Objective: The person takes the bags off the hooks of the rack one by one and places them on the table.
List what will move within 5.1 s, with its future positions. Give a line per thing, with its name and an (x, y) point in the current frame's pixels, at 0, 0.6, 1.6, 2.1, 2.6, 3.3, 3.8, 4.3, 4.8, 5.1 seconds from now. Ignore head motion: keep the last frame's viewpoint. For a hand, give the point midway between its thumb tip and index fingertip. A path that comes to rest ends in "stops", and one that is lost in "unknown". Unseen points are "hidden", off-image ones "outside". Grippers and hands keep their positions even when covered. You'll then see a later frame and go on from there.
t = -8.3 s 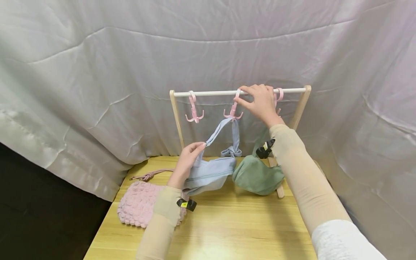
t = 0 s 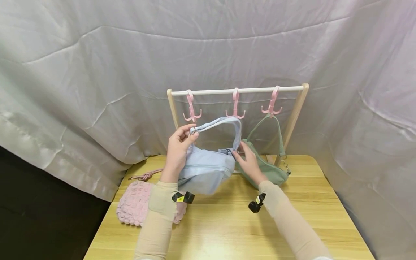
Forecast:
light blue shoulder bag: (207, 168) (207, 169) (206, 170) (210, 170) (216, 171) (218, 179) (217, 190) (217, 199) (217, 203) (217, 203)
left hand: (198, 130) (197, 131) (190, 134) (187, 138) (188, 145) (189, 154) (188, 164) (188, 171) stops
right hand: (236, 147) (233, 151) (237, 150) (241, 146) (245, 147) (245, 155) (244, 165) (243, 173) (241, 177) (240, 176)

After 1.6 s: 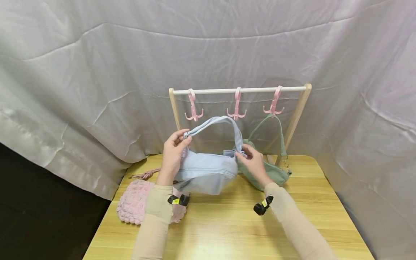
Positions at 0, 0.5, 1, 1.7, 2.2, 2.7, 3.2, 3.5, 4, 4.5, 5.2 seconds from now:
light blue shoulder bag: (207, 170) (211, 169) (217, 171) (219, 179) (218, 190) (219, 198) (218, 203) (218, 203) (217, 201) stops
left hand: (191, 134) (188, 138) (190, 144) (190, 153) (189, 163) (189, 170) (190, 173) (190, 172) (190, 168) (190, 165) (192, 163)
right hand: (239, 150) (242, 146) (246, 147) (247, 155) (245, 165) (244, 173) (242, 177) (241, 176) (239, 173) stops

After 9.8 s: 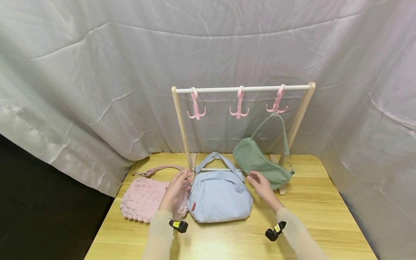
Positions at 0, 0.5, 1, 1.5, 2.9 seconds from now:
left hand: (190, 171) (192, 168) (200, 156) (214, 137) (271, 90)
right hand: (250, 174) (254, 172) (258, 170) (268, 167) (294, 160)

